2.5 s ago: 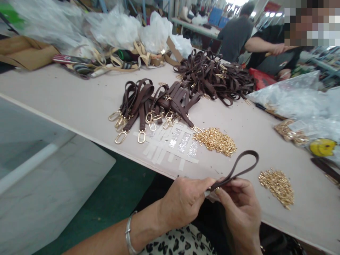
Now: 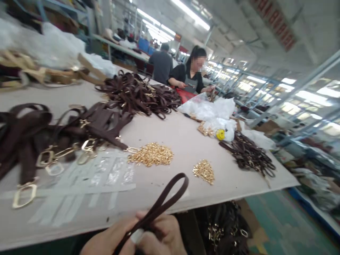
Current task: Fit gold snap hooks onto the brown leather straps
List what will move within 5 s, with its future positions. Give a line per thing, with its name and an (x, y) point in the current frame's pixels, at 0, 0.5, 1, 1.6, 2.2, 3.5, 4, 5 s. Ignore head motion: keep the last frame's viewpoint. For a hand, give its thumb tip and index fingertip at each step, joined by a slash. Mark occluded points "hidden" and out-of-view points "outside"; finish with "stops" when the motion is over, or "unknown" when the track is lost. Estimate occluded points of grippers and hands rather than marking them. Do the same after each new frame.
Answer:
brown leather strap with gold hook: (106, 136) (106, 136) (106, 136) (102, 130) (101, 137) (133, 178) (137, 180) (150, 179)

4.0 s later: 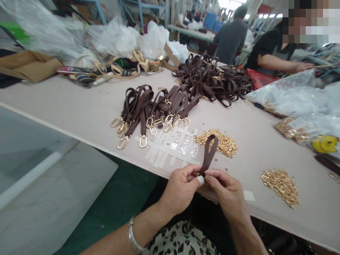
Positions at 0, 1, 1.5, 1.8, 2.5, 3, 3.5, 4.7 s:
brown leather strap with gold hook: (208, 157) (221, 161) (220, 161) (217, 161) (221, 162) (215, 164) (235, 188) hidden
left hand: (205, 179)/(211, 169) (210, 182)/(213, 178) (204, 180)/(205, 169) (214, 189)/(210, 180) (204, 185)/(213, 175) (216, 190)/(216, 187) (209, 201)/(218, 195) (142, 130)/(141, 124)
right hand: (206, 177)/(204, 175) (250, 182)/(248, 180) (267, 183)/(262, 179) (260, 181)/(261, 178) (212, 183)/(214, 181) (215, 184)/(224, 171) (209, 201)/(206, 193) (216, 162)/(213, 160)

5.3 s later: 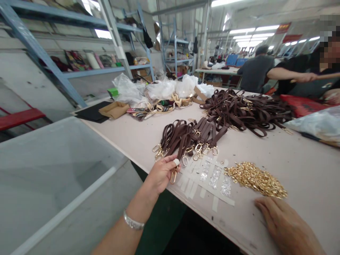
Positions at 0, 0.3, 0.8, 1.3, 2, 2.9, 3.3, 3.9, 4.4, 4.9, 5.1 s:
brown leather strap with gold hook: (181, 149) (195, 160) (242, 194) (248, 199) (246, 190) (264, 209) (264, 210) (258, 206) (267, 209) (260, 205) (257, 207)
left hand: (181, 161)/(179, 157) (198, 185)/(194, 172) (236, 217)/(237, 207) (237, 224)/(246, 209) (233, 211)/(231, 196) (254, 235)/(251, 228) (254, 236)/(251, 230) (253, 233)/(250, 226) (256, 235)/(258, 227) (249, 234)/(255, 224) (253, 235)/(257, 226)
right hand: (262, 209)/(255, 206) (264, 208)/(259, 206) (240, 218)/(237, 215) (240, 224)/(237, 222) (333, 245)/(326, 235) outside/(330, 238) (339, 237)/(326, 231) (323, 236)/(313, 227) (268, 239)/(268, 238) (256, 235)/(256, 229) (257, 236)/(258, 230)

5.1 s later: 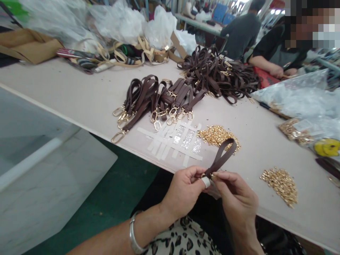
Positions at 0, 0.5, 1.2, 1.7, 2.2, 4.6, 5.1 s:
left hand: (212, 181)/(217, 174) (206, 183)/(216, 173) (206, 183)/(216, 175) (214, 184)/(220, 175) (210, 184)/(219, 174) unknown

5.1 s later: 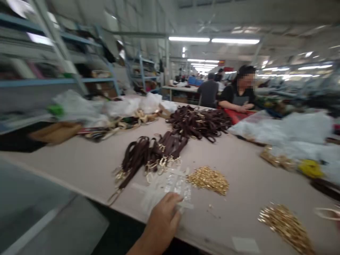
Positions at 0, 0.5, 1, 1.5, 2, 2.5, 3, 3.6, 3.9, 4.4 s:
brown leather strap with gold hook: (129, 176) (128, 172) (128, 176) (128, 179) (144, 190) (177, 206) (185, 203) (202, 219) (205, 219) (197, 216)
left hand: (173, 212)/(183, 202) (121, 185)/(120, 183) (114, 199)/(118, 193) (119, 202)/(122, 197) (126, 213)/(133, 203) (170, 226)/(180, 228) (174, 238)/(186, 234) (193, 237)/(196, 232) (195, 237)/(197, 229) (181, 245)/(188, 223)

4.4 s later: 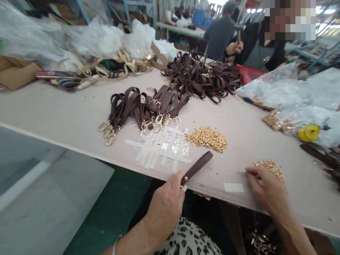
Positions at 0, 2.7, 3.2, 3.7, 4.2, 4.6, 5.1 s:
brown leather strap with gold hook: (195, 169) hidden outside hidden hidden hidden hidden
brown leather strap with gold hook: (116, 117) (116, 117) (126, 125) (135, 131) (141, 135) (184, 149) (197, 150)
left hand: (180, 189)/(187, 174) (190, 182)/(194, 174) unknown

